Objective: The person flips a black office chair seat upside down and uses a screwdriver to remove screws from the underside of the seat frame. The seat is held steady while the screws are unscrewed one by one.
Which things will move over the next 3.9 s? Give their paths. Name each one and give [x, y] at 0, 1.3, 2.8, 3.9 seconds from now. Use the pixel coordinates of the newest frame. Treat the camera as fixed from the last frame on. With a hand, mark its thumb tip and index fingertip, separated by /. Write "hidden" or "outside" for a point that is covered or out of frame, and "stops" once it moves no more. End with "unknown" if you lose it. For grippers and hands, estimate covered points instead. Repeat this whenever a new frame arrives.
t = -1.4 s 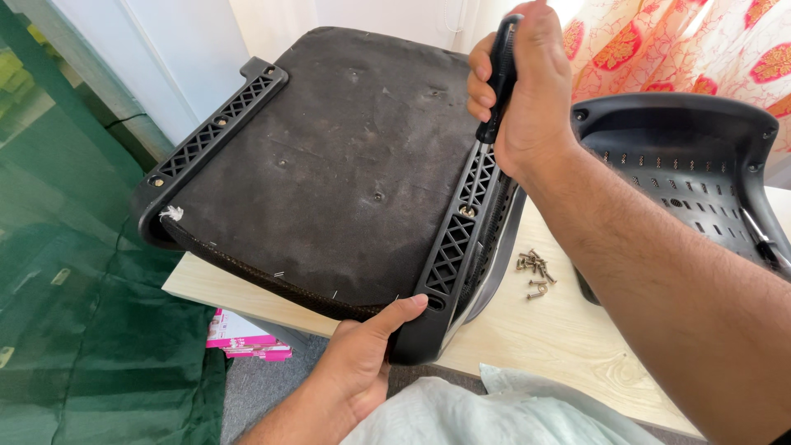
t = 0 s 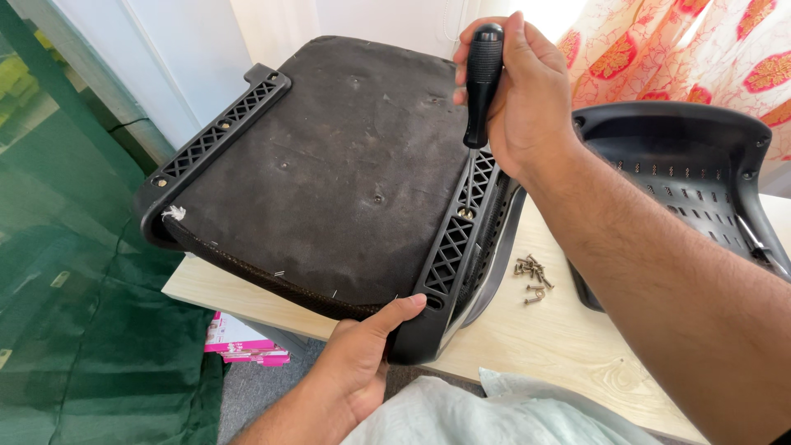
black-handled screwdriver: [477, 121] [510, 122] [510, 114] [510, 112]
left hand: [415, 299]/[423, 319] [413, 291]/[417, 302] [415, 287]/[417, 301] [413, 284]/[417, 300]
right hand: [523, 9]/[476, 32] [526, 49]/[533, 23] [530, 51]/[557, 11] [528, 46]/[554, 10]

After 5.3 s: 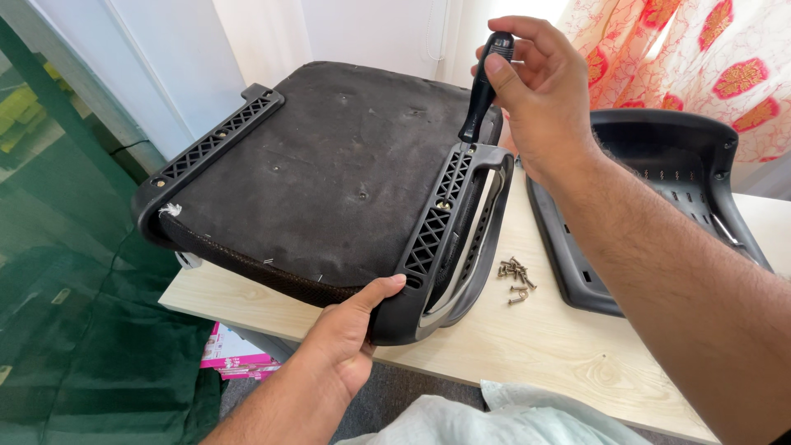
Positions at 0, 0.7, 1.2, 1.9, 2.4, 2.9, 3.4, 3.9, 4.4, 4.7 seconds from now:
black-handled screwdriver: [475, 119] [471, 118] [479, 119] [501, 101] [464, 183] [449, 186] [447, 189] [465, 175] [491, 128] [496, 125]
right hand: [485, 61]/[496, 26] [483, 64]/[489, 29] [495, 60]/[509, 26] [531, 47]/[534, 9] [438, 209]/[438, 198] [433, 202]/[439, 195] [435, 202]/[438, 196] [443, 192]/[433, 170] [514, 56]/[508, 48] [527, 59]/[525, 49]

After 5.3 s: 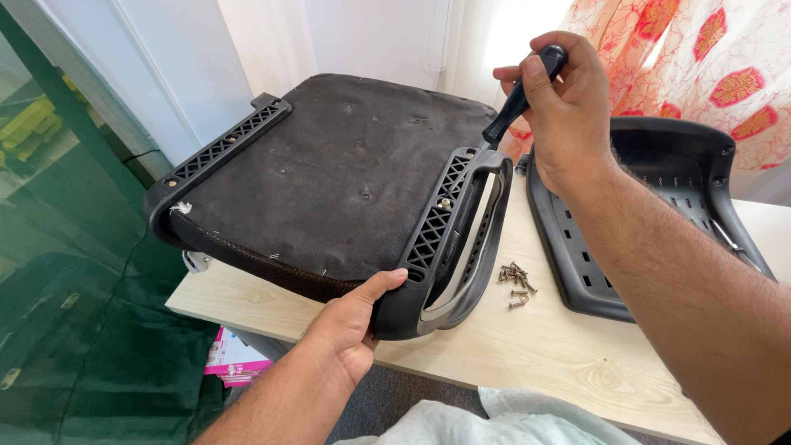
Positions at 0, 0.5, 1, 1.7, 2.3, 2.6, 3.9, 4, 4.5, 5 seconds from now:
black-handled screwdriver: [499, 125] [487, 125] [465, 120] [463, 119] [465, 120] [466, 118] [471, 118] [474, 118] stops
right hand: [527, 62]/[532, 47] [501, 71]/[511, 30] [469, 73]/[482, 34] [471, 69]/[488, 26] [477, 70]/[488, 29] [464, 62]/[483, 23] [466, 78]/[506, 33] [478, 77]/[510, 33] [504, 53]/[505, 17] [493, 79]/[517, 21]

